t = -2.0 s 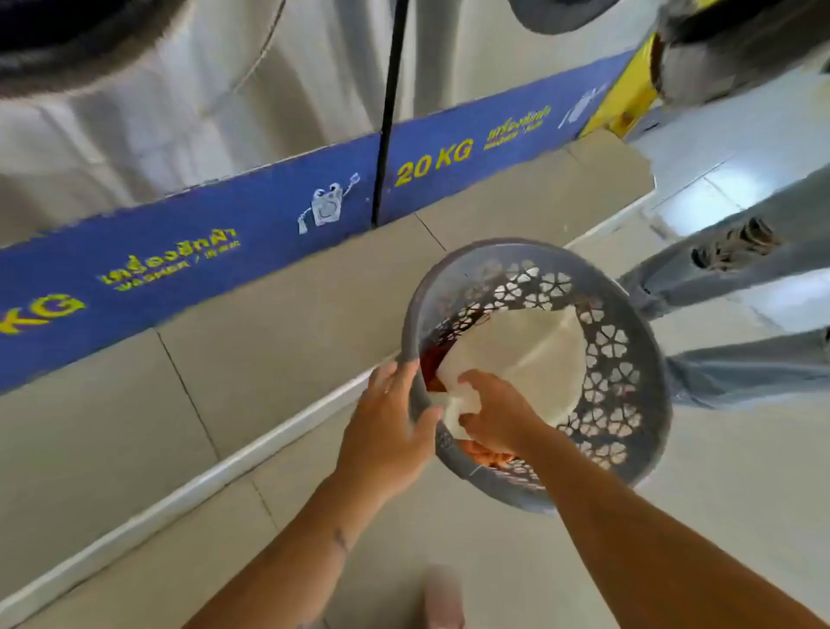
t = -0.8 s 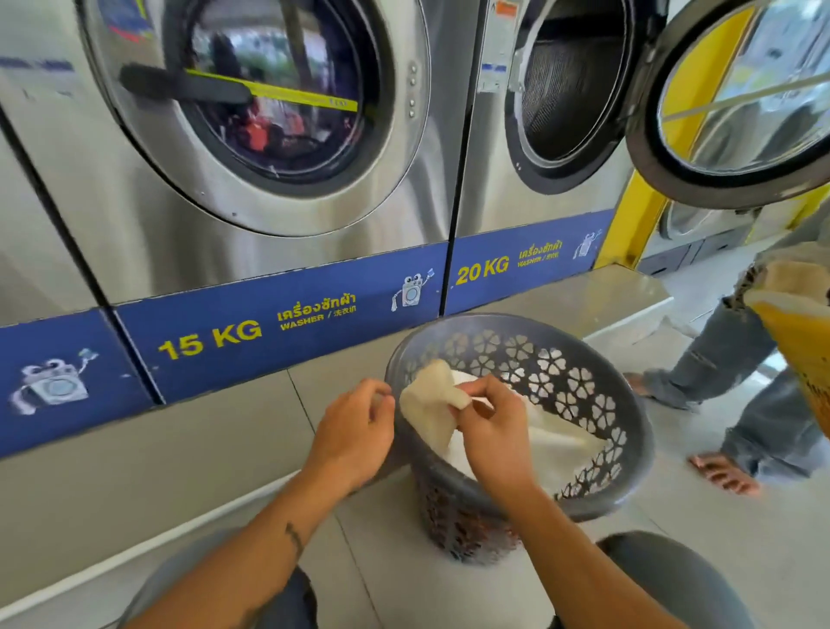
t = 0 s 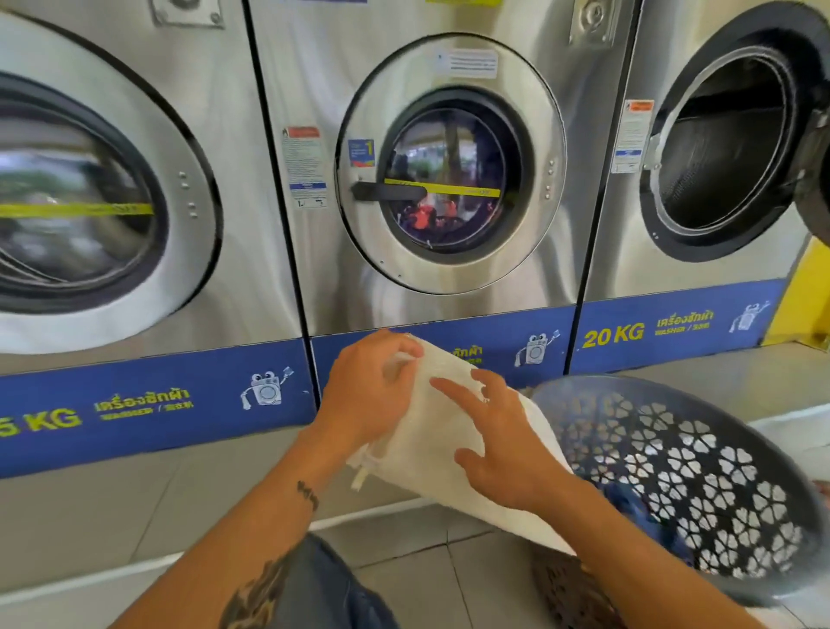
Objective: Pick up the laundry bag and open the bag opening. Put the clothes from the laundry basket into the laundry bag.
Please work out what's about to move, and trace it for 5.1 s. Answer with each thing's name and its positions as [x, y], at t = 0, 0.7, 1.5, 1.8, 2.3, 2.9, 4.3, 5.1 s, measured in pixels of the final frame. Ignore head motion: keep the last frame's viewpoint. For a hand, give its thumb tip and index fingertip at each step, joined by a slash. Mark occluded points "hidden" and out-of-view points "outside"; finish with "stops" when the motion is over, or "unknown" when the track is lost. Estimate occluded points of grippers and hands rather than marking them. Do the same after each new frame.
white mesh laundry bag: [434, 441] [375, 529] [487, 490] [491, 492] [481, 498] [482, 474] [481, 476] [476, 466]
orange garment: [664, 550] [664, 550] [664, 550] [664, 550] [601, 589] [616, 533] [520, 458] [519, 450]
left hand: [406, 360]/[423, 353] [359, 436]/[389, 426] [495, 405]/[508, 392] [496, 412]/[515, 403] [485, 408]/[502, 395] [476, 389]/[492, 374] [484, 384]/[503, 367] [474, 381]/[496, 365]
right hand: [455, 451]/[436, 380] [430, 503]/[424, 448] [564, 508]/[563, 481] [597, 560]/[567, 520] [589, 568]/[595, 568] [591, 458]/[584, 457] [548, 459]/[536, 450] [528, 449]/[535, 405]

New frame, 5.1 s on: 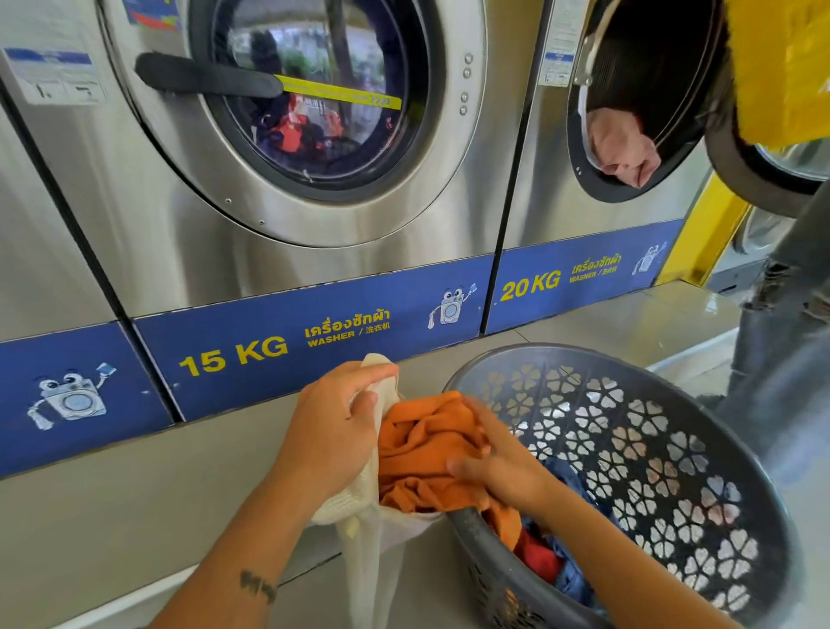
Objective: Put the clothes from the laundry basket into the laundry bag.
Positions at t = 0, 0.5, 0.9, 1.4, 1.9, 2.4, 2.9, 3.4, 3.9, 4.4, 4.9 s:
white mesh laundry bag: [370, 525] [374, 532] [367, 542] [374, 549] [375, 555] [391, 559] [377, 556] [392, 553] [399, 550] [399, 503] [383, 546]
orange garment: [434, 457] [436, 453] [410, 463] [420, 452] [414, 468] [410, 494] [419, 489] [417, 497] [440, 479] [435, 434] [423, 485]
dark blue garment: [568, 525] [568, 525] [568, 525] [568, 525] [568, 525] [568, 525] [568, 525] [568, 525] [568, 525] [522, 438] [496, 436]
left hand: [366, 389]/[397, 362] [380, 389]/[405, 366] [360, 389]/[386, 365] [373, 388]/[402, 365] [356, 384]/[391, 362] [379, 403]/[409, 370] [373, 402]/[401, 369] [381, 426]/[403, 389] [407, 427]/[420, 394] [394, 387]/[415, 363] [373, 390]/[405, 356]
right hand: [445, 470]/[452, 399] [448, 444]/[456, 424] [433, 450]/[416, 401] [458, 456]/[429, 403] [439, 480]/[426, 416] [425, 484]/[395, 480] [456, 467]/[454, 465] [498, 450]/[479, 428] [525, 514]/[517, 454] [543, 509]/[529, 492] [517, 395]/[499, 386]

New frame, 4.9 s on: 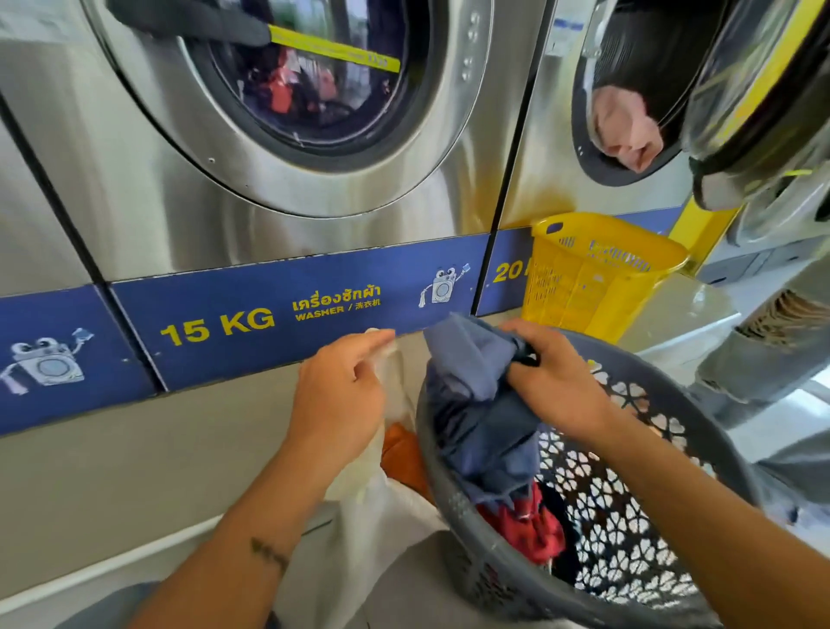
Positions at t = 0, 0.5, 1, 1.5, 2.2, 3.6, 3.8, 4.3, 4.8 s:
white mesh laundry bag: [363, 519] [350, 515] [371, 528] [353, 529] [357, 532] [361, 533] [359, 536] [354, 537] [348, 537]
dark blue garment: [482, 409] [413, 473] [414, 452] [420, 436] [397, 458] [437, 480] [411, 446] [427, 476] [433, 430]
left hand: [358, 363]/[392, 330] [371, 358]/[402, 327] [384, 373]/[421, 347] [364, 368]/[393, 339] [352, 374]/[387, 340] [351, 371]/[385, 334] [362, 371]/[392, 338] [349, 362]/[374, 328] [362, 364]/[394, 333]
right hand: [505, 373]/[488, 363] [419, 461]/[413, 444] [411, 402]/[424, 415] [394, 512]/[381, 473] [427, 437]/[394, 412] [447, 466]/[451, 464] [412, 429]/[435, 397] [435, 477]/[440, 450] [387, 491]/[375, 447]

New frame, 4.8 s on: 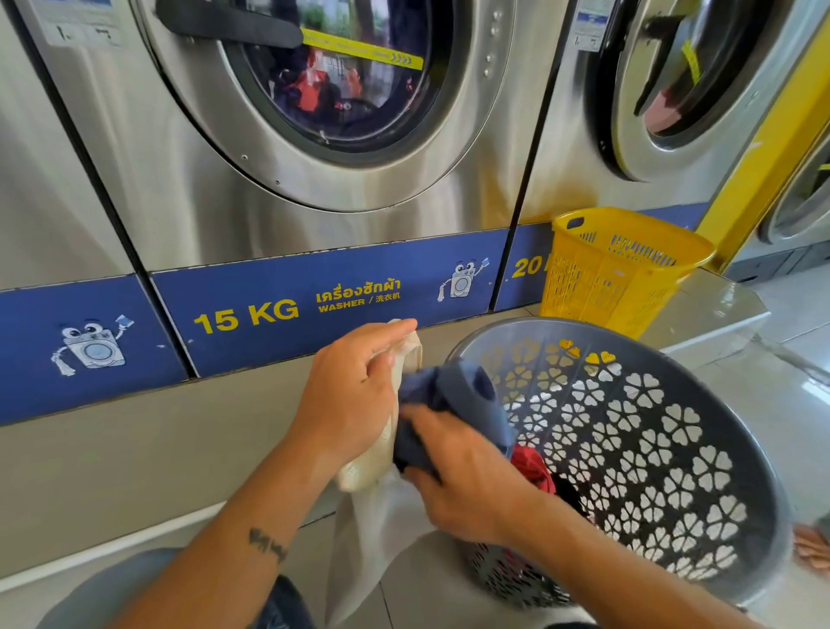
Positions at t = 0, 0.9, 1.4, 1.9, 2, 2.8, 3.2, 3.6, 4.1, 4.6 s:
white mesh laundry bag: [373, 506] [382, 511] [354, 494] [345, 505] [355, 509] [373, 546] [380, 525] [390, 507] [388, 491] [373, 506]
dark blue garment: [454, 409] [434, 438] [386, 455] [386, 450] [388, 464] [393, 493] [408, 483] [411, 468] [412, 451] [405, 458]
red garment: [532, 469] [532, 469] [532, 469] [532, 469] [532, 469] [532, 469] [532, 469] [496, 447] [516, 424] [549, 408]
left hand: [388, 347]/[417, 318] [387, 353]/[409, 325] [367, 344]/[399, 312] [351, 350]/[383, 317] [356, 353]/[385, 320] [355, 447]/[394, 429] [392, 433]/[411, 419] [385, 427]/[412, 395] [351, 385]/[392, 363] [333, 375]/[388, 338]
right hand: [409, 468]/[398, 427] [464, 433]/[451, 418] [385, 492]/[365, 453] [400, 451]/[389, 443] [397, 448]/[376, 444] [508, 510]/[484, 461] [509, 511]/[479, 448] [491, 512]/[476, 485] [516, 437]/[518, 423] [511, 355]/[539, 333]

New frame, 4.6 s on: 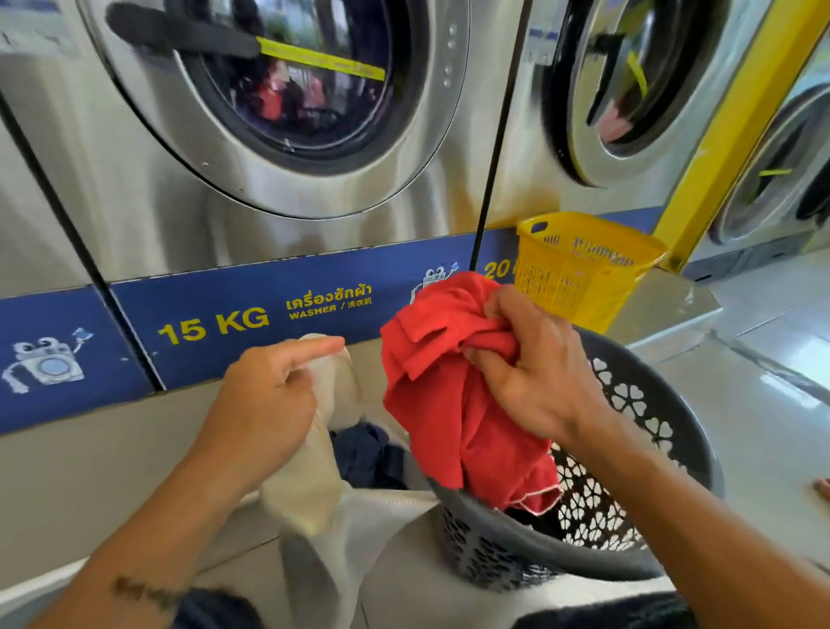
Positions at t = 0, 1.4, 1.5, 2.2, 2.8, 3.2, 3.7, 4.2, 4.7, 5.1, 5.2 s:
white mesh laundry bag: [335, 506] [302, 509] [304, 513] [280, 496] [276, 511] [291, 521] [283, 602] [266, 611] [257, 601] stops
red garment: [464, 389] [373, 441] [376, 449] [367, 466] [345, 483] [329, 493] [298, 538] [261, 542] [252, 528] [242, 526] [234, 514]
left hand: [294, 379]/[347, 340] [278, 378]/[317, 339] [280, 381]/[318, 339] [309, 378]/[347, 339] [286, 371]/[315, 334] [316, 389]/[351, 351] [255, 481]/[284, 452] [243, 478]/[270, 446] [218, 488]/[244, 446] [226, 489]/[258, 441] [230, 493]/[265, 445]
right hand: [465, 352]/[490, 330] [403, 454]/[402, 369] [407, 448]/[401, 385] [350, 508]/[311, 469] [417, 492]/[401, 458] [358, 454]/[345, 448] [346, 570]/[330, 499] [301, 579]/[313, 544] [302, 608]/[273, 568] [315, 534]/[283, 487] [282, 568]/[241, 517]

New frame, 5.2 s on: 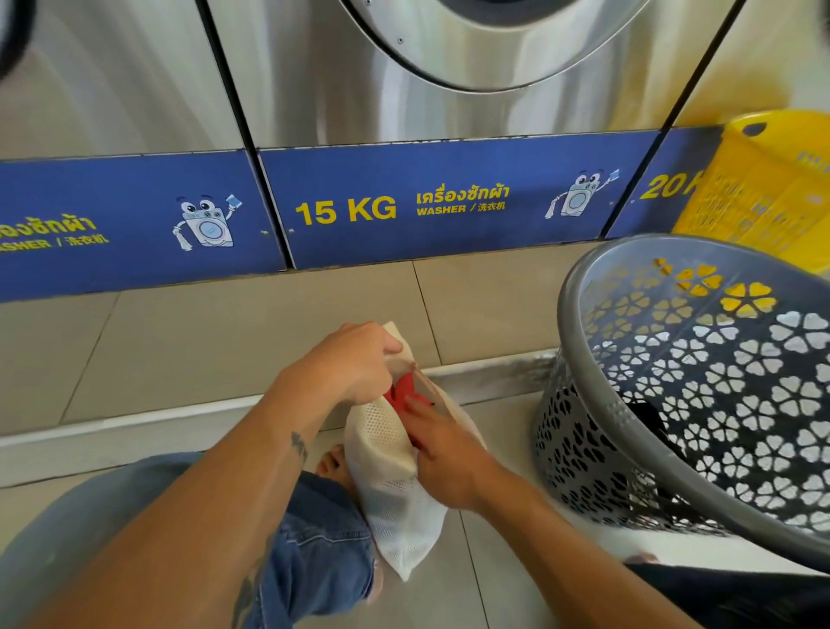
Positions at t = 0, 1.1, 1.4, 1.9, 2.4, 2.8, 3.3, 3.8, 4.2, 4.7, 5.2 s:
white mesh laundry bag: [396, 473] [510, 436] [529, 436] [519, 413] [502, 422] [509, 420] [496, 421] [486, 401] [466, 415] [460, 442] [370, 565]
red garment: [407, 399] [558, 395] [562, 411] [554, 396] [534, 408] [542, 396] [566, 439] hidden hidden hidden hidden
black garment with patterned band: [651, 423] [651, 423] [651, 423] [651, 423] [641, 441] [724, 381] [797, 301] [683, 324] [635, 341] [616, 389] [381, 546]
left hand: [376, 376]/[406, 336] [505, 306]/[520, 255] [517, 338]/[537, 292] [533, 305]/[547, 281] [528, 350]/[558, 330] [514, 320]/[542, 292] [501, 282]/[563, 225] [500, 303]/[579, 244] [465, 291]/[509, 224] [451, 335]/[493, 266] [311, 449]/[343, 395]
right hand: [412, 452]/[378, 398] [680, 345]/[654, 295] [656, 419]/[636, 347] [590, 453]/[578, 391] [617, 445]/[587, 423] [694, 352]/[674, 346] [604, 299]/[633, 255] [518, 409]/[502, 386] [585, 338]/[615, 277] [575, 347]/[567, 301] [381, 457]/[376, 401]

